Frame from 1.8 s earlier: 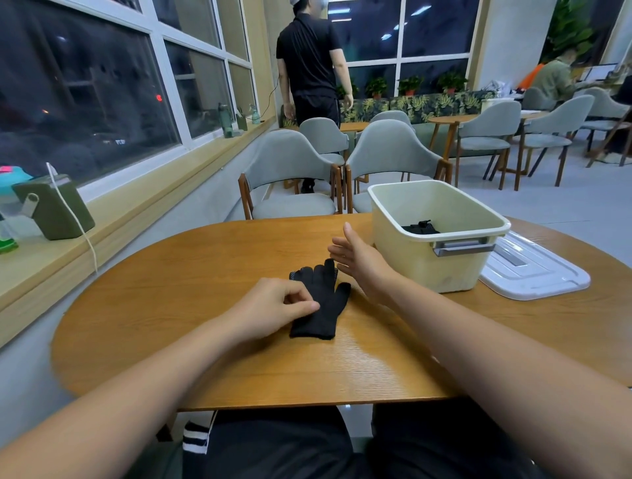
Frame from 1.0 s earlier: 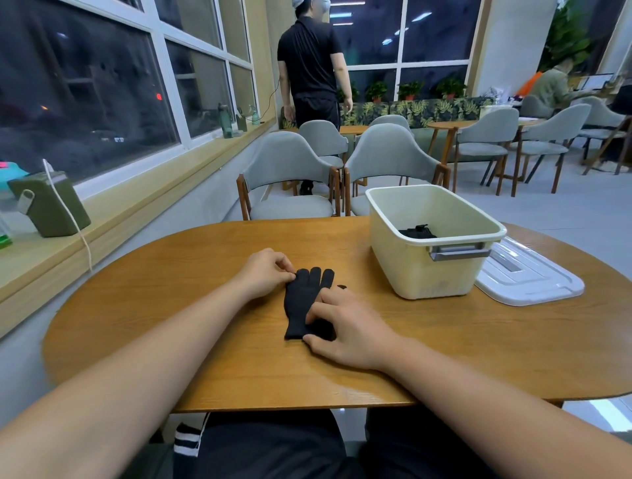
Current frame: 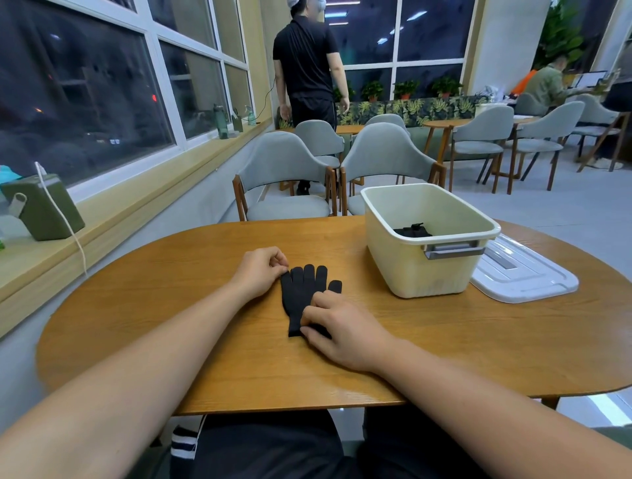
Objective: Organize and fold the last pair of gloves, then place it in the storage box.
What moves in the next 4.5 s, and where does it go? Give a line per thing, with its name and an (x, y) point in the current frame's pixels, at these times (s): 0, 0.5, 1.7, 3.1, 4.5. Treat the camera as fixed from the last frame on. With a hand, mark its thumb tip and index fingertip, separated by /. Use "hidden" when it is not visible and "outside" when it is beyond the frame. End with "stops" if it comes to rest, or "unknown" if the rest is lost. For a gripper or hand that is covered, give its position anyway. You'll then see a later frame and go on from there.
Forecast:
left hand: (284, 268)/(286, 267) (287, 264)/(287, 264) (298, 268)/(297, 267) (310, 265)/(307, 266) (311, 264)/(319, 263)

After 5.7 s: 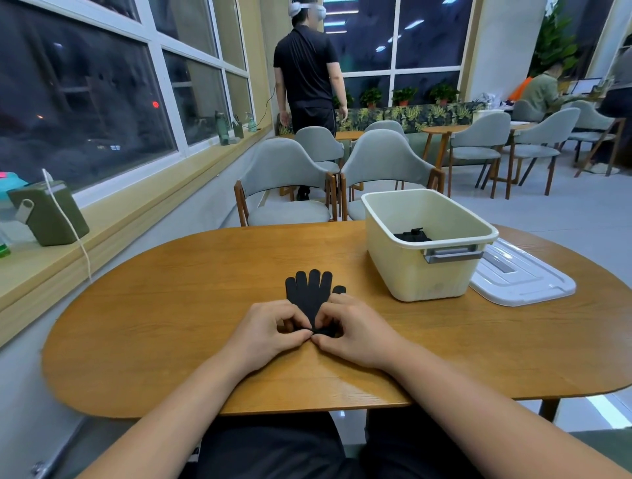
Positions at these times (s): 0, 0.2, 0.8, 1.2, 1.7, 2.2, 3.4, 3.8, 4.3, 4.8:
left hand: (309, 334)/(311, 330) (310, 339)/(313, 325) (307, 323)/(307, 321) (305, 323)/(306, 324) (306, 335)/(311, 329) (300, 327)/(303, 321) (303, 333)/(307, 323) (302, 329)/(306, 320) (298, 327)/(300, 324) (299, 313)/(299, 321)
right hand: (312, 337)/(318, 328) (315, 332)/(318, 328) (315, 324)/(318, 320) (319, 318)/(323, 321) (326, 324)/(318, 323) (316, 326)/(316, 321) (320, 329)/(317, 320) (316, 325)/(315, 316) (314, 321)/(318, 319) (320, 312)/(321, 312)

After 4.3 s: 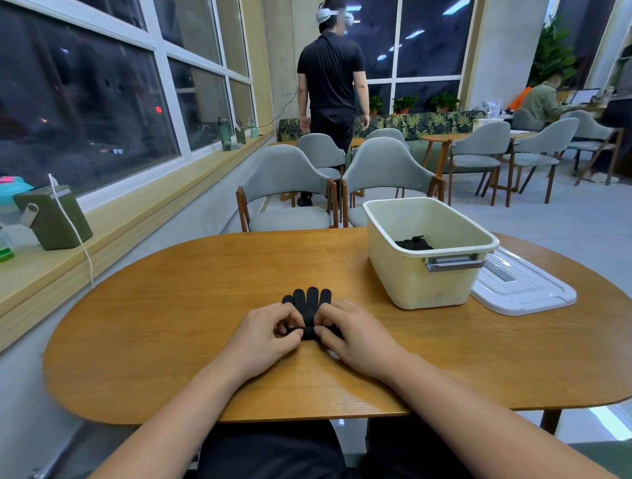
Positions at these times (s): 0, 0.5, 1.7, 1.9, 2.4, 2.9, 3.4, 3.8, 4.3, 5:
black knit gloves: (309, 314) (309, 314) (312, 321) (312, 320) (308, 317) (310, 317) (310, 313) (308, 307) (306, 302) (309, 299)
left hand: (300, 334)/(302, 331) (301, 320)/(301, 328) (303, 342)/(304, 334) (303, 331)/(303, 331) (302, 315)/(300, 324) (304, 328)/(308, 316) (301, 319)/(309, 305) (297, 306)/(305, 296) (297, 290)/(301, 296) (302, 307)/(304, 292)
right hand: (316, 328)/(320, 326) (322, 319)/(323, 319) (318, 336)/(323, 330) (319, 325)/(322, 326) (326, 327)/(314, 319) (326, 329)/(314, 309) (325, 332)/(313, 312) (328, 326)/(313, 297) (323, 308)/(313, 286) (322, 303)/(318, 292)

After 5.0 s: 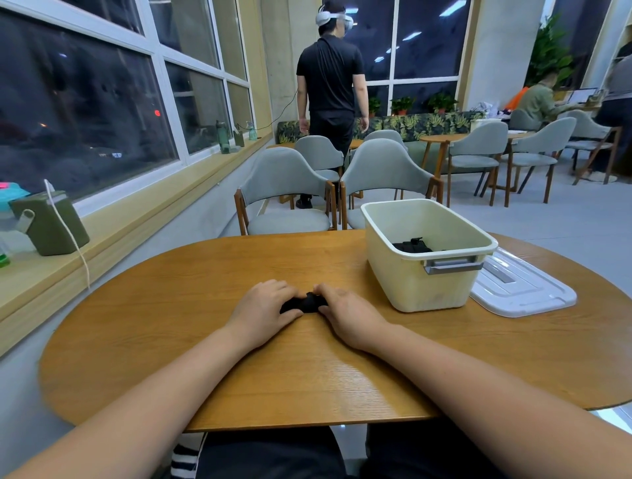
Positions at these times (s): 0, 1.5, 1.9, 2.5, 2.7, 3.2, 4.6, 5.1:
black knit gloves: (307, 303) (312, 313) (314, 309) (315, 306) (314, 307) (320, 275) (417, 237) (414, 247)
left hand: (301, 312)/(303, 296) (302, 320)/(302, 302) (301, 316)/(302, 296) (310, 310)/(311, 291) (310, 311)/(310, 292) (315, 278)/(317, 258) (415, 240)/(410, 230) (411, 255)/(401, 245)
right hand: (321, 307)/(316, 295) (331, 305)/(340, 307) (327, 314)/(337, 307) (320, 311)/(324, 300) (319, 311)/(321, 298) (325, 276)/(326, 267) (421, 234)/(422, 229) (421, 247)/(428, 244)

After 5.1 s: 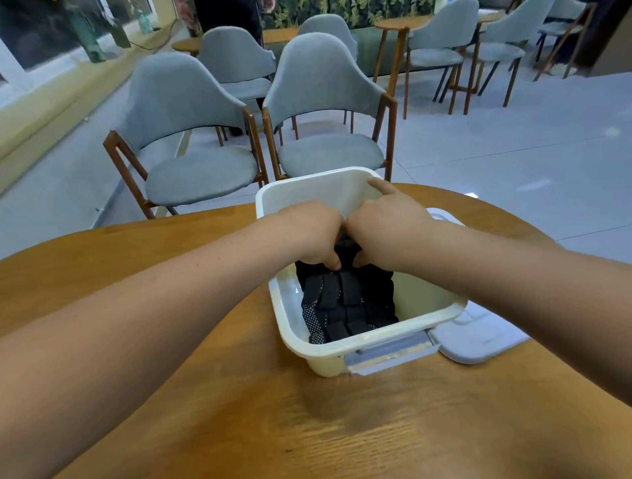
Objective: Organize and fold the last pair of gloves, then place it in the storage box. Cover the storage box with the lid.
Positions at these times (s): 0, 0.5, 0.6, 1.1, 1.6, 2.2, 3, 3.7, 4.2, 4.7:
black knit gloves: (346, 245) (208, 257) stops
cream plastic storage box: (355, 281) (355, 281) (355, 281) (352, 278) (263, 286) (160, 314) (141, 339) stops
white plastic box lid: (479, 321) (479, 321) (479, 321) (479, 321) (479, 321) (479, 321) (479, 321) (458, 286) (448, 257) (280, 220)
left hand: (341, 264)/(326, 247) (329, 202)/(318, 199) (304, 191)/(297, 189) (268, 229)/(272, 251) (178, 239)/(186, 260) (85, 260)/(107, 277) (324, 210)/(320, 213) (404, 277)/(392, 270) (389, 268)/(392, 256) (205, 200)/(206, 205)
right hand: (354, 251)/(365, 243) (361, 207)/(353, 198) (374, 194)/(367, 178) (390, 190)/(394, 212) (319, 203)/(326, 221) (232, 228)/(245, 244) (387, 219)/(385, 232) (502, 260)/(529, 270) (501, 249)/(497, 256) (369, 203)/(373, 217)

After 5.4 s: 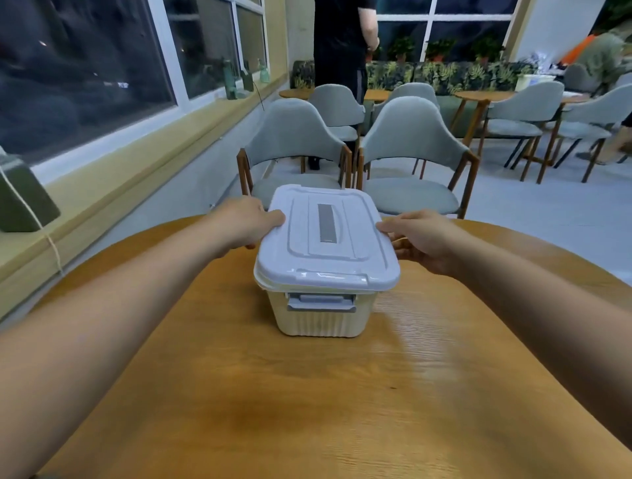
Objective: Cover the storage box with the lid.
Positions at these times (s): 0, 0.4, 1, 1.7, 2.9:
cream plastic storage box: (322, 301) (322, 303) (313, 299) (339, 268) (331, 271)
white plastic box lid: (327, 233) (323, 237) (321, 232) (345, 225) (334, 221)
left hand: (282, 211)/(261, 232) (282, 219)/(260, 239) (295, 203)/(279, 216) (334, 192)/(328, 203) (271, 223)/(273, 219)
right hand: (378, 223)/(376, 231) (375, 227)/(372, 234) (356, 248)/(360, 266) (319, 246)/(289, 279) (386, 223)/(390, 223)

